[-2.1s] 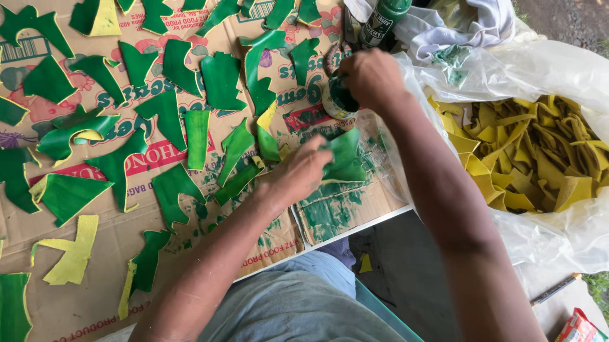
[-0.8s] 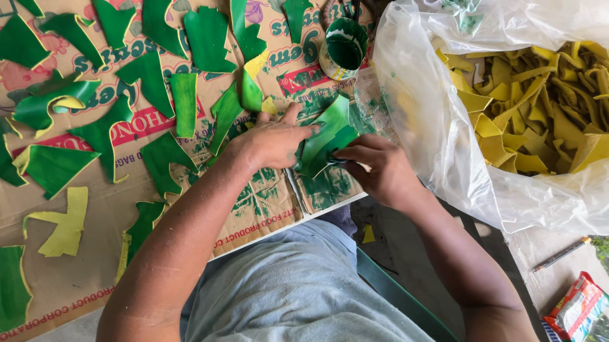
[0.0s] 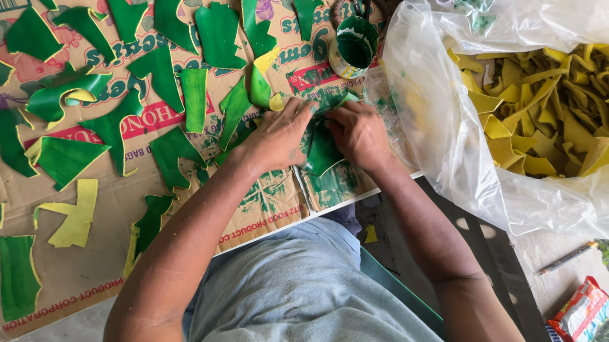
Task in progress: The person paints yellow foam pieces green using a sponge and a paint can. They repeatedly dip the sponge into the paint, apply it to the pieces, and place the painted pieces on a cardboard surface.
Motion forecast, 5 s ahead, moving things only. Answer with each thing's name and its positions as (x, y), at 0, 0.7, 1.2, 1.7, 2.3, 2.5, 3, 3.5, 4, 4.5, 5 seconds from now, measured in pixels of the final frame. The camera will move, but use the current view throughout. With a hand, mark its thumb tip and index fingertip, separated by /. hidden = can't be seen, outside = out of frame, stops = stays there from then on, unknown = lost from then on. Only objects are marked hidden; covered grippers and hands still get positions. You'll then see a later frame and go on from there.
paint-soaked green sponge: (324, 113) (327, 165) (368, 106) (348, 142) (310, 168) (302, 156) (335, 110) (345, 124) (304, 170) (311, 165) (326, 152)
large green foam piece: (324, 144) (334, 137) (338, 140) (333, 137) (335, 130) (336, 124) (325, 143) (326, 142) (337, 133) (333, 133) (328, 134)
left hand: (303, 163)/(312, 104) (297, 165)/(305, 133) (294, 166)/(308, 133) (291, 163)/(306, 130) (289, 154)/(306, 128) (285, 149)/(310, 125) (289, 150)/(306, 109) (287, 157)/(307, 124) (284, 154)/(308, 127) (290, 163)/(308, 127) (287, 163)/(306, 127)
right hand: (328, 125)/(327, 117) (339, 172)/(334, 161) (368, 108)/(368, 101) (355, 147)/(354, 142) (320, 177)/(313, 166) (312, 162)/(310, 154) (340, 115)/(342, 108) (348, 129)/(347, 121) (316, 181)/(308, 175) (320, 171)/(317, 162) (336, 160)/(332, 149)

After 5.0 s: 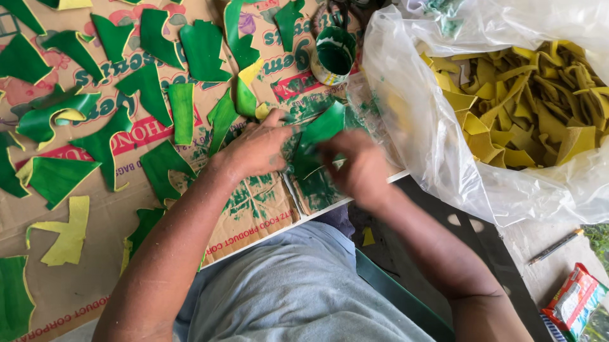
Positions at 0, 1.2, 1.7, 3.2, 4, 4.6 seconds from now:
paint-soaked green sponge: (317, 153) (374, 143) (366, 142) (313, 147) (318, 145) (331, 140)
large green foam piece: (319, 136) (321, 141) (311, 138) (28, 265) (46, 270) (46, 270)
notched foam piece with thin tail: (68, 234) (68, 234) (68, 234) (68, 234) outside outside
left hand: (280, 165)/(297, 130) (290, 142)/(289, 132) (281, 141)/(278, 141) outside outside outside
right hand: (327, 160)/(322, 150) (377, 152)/(379, 144) (369, 149)/(372, 146) (316, 153)/(316, 145) (321, 150)/(321, 142) (334, 143)/(334, 136)

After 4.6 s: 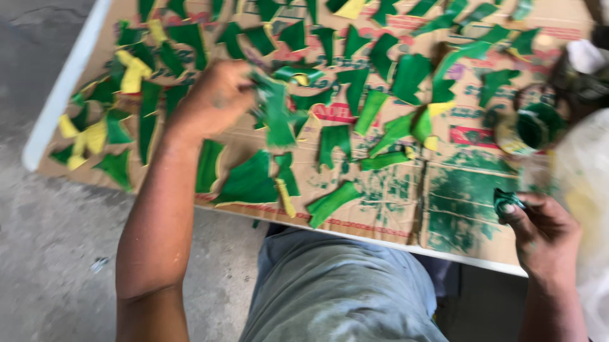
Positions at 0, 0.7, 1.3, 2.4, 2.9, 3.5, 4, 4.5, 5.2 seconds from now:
paint-soaked green sponge: (505, 202) (498, 208) (502, 165) (470, 196) (522, 199) (510, 194) (502, 196) (489, 190) (488, 188)
notched foam piece with thin tail: (276, 114) (468, 199) (472, 192) (467, 207) (473, 190) (322, 118) (218, 109) (210, 115) (220, 137)
left hand: (259, 95)/(268, 86) (436, 204)/(442, 189) (443, 202)/(444, 193) (442, 204)/(446, 188) (465, 213)/(458, 196) (317, 130)/(311, 109) (225, 124)/(201, 117) (211, 122)/(197, 118) (303, 167)/(301, 162)
right hand: (507, 206)/(510, 201) (507, 219)/(508, 208) (505, 173)/(507, 164) (482, 204)/(478, 190) (523, 209)/(527, 199) (502, 190)/(501, 189) (504, 198)/(503, 199) (491, 196)/(494, 192) (492, 192)/(493, 187)

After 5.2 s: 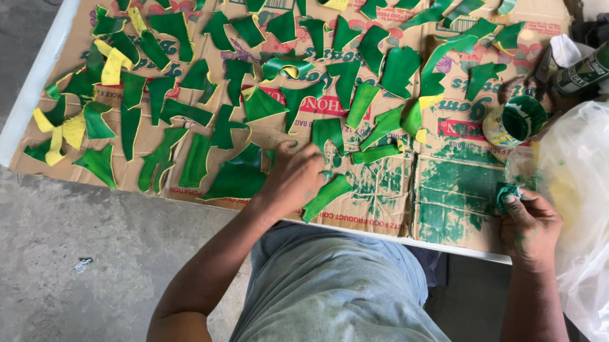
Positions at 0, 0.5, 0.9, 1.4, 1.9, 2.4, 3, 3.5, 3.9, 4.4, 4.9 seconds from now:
paint-soaked green sponge: (507, 196) (518, 198) (442, 174) (448, 173) (549, 110) (536, 116) (534, 187) (493, 190) (467, 230) (500, 252) (477, 223)
green foam strip: (195, 161) (195, 161) (204, 161) (183, 151) (431, 262) (499, 256) (487, 217) (482, 218) (493, 211) (492, 219) (495, 210)
left hand: (321, 175)/(319, 170) (148, 156)/(143, 148) (198, 147)/(188, 142) (181, 165)/(166, 149) (444, 256)/(455, 246) (500, 254)/(520, 248) (447, 229)/(458, 212) (448, 231)/(459, 207) (446, 224)/(465, 203) (447, 235)/(468, 210) (454, 228)/(473, 188)
right hand: (511, 200)/(512, 195) (504, 197)/(508, 194) (447, 178)/(446, 168) (451, 181)/(452, 170) (558, 120)/(562, 101) (547, 120)/(539, 116) (545, 198)/(538, 184) (499, 198)/(500, 189) (474, 248)/(470, 233) (515, 270)/(508, 253) (486, 237)/(484, 224)

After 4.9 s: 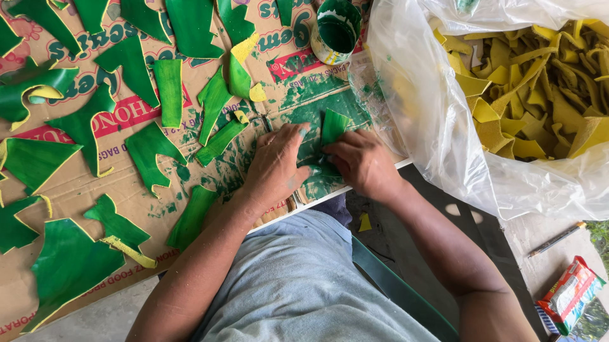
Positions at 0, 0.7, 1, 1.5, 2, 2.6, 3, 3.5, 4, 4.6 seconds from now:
paint-soaked green sponge: (324, 155) (337, 180) (355, 106) (338, 147) (351, 150) (344, 142) (363, 100) (348, 112) (329, 161) (368, 120)
green foam strip: (332, 136) (333, 147) (334, 148) (339, 147) (338, 145) (343, 139) (343, 145) (340, 144) (347, 132) (344, 143)
left hand: (309, 168)/(307, 124) (308, 173)/(315, 138) (308, 174)/(317, 143) (310, 178)/(319, 143) (313, 174)/(311, 128) (314, 167)/(309, 123) (315, 168)/(311, 126) (313, 166)/(310, 125) (303, 165)/(307, 127) (313, 172)/(314, 143)
right hand: (336, 164)/(329, 153) (352, 187)/(344, 175) (360, 110)/(359, 100) (347, 152)/(345, 141) (356, 158)/(356, 145) (355, 150)/(350, 139) (367, 107)/(365, 95) (352, 121)/(348, 110) (333, 168)/(330, 159) (372, 128)/(373, 120)

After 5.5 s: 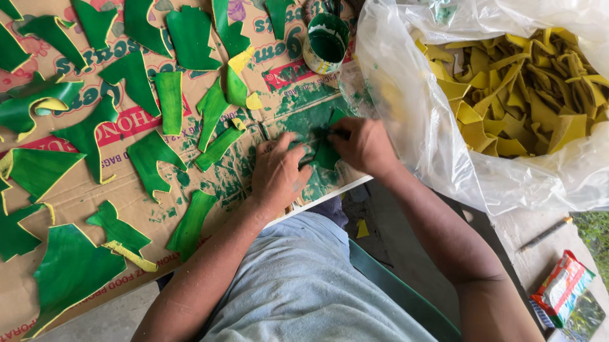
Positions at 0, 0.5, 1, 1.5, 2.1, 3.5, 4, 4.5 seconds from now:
paint-soaked green sponge: (332, 133) (359, 156) (342, 116) (365, 126) (330, 125) (354, 150) (345, 145) (331, 162)
green foam strip: (328, 144) (335, 145) (332, 143) (334, 141) (330, 147) (290, 147) outside outside
left hand: (309, 165)/(305, 150) (310, 133)/(312, 122) (330, 106)/(331, 100) (307, 147)/(312, 120) (309, 163)/(309, 135) (256, 131)/(255, 122) outside outside
right hand: (332, 137)/(334, 130) (362, 162)/(360, 156) (351, 122)/(345, 117) (365, 134)/(361, 124) (341, 130)/(332, 123) (360, 155)/(359, 150) (351, 149)/(349, 141) (339, 164)/(335, 157)

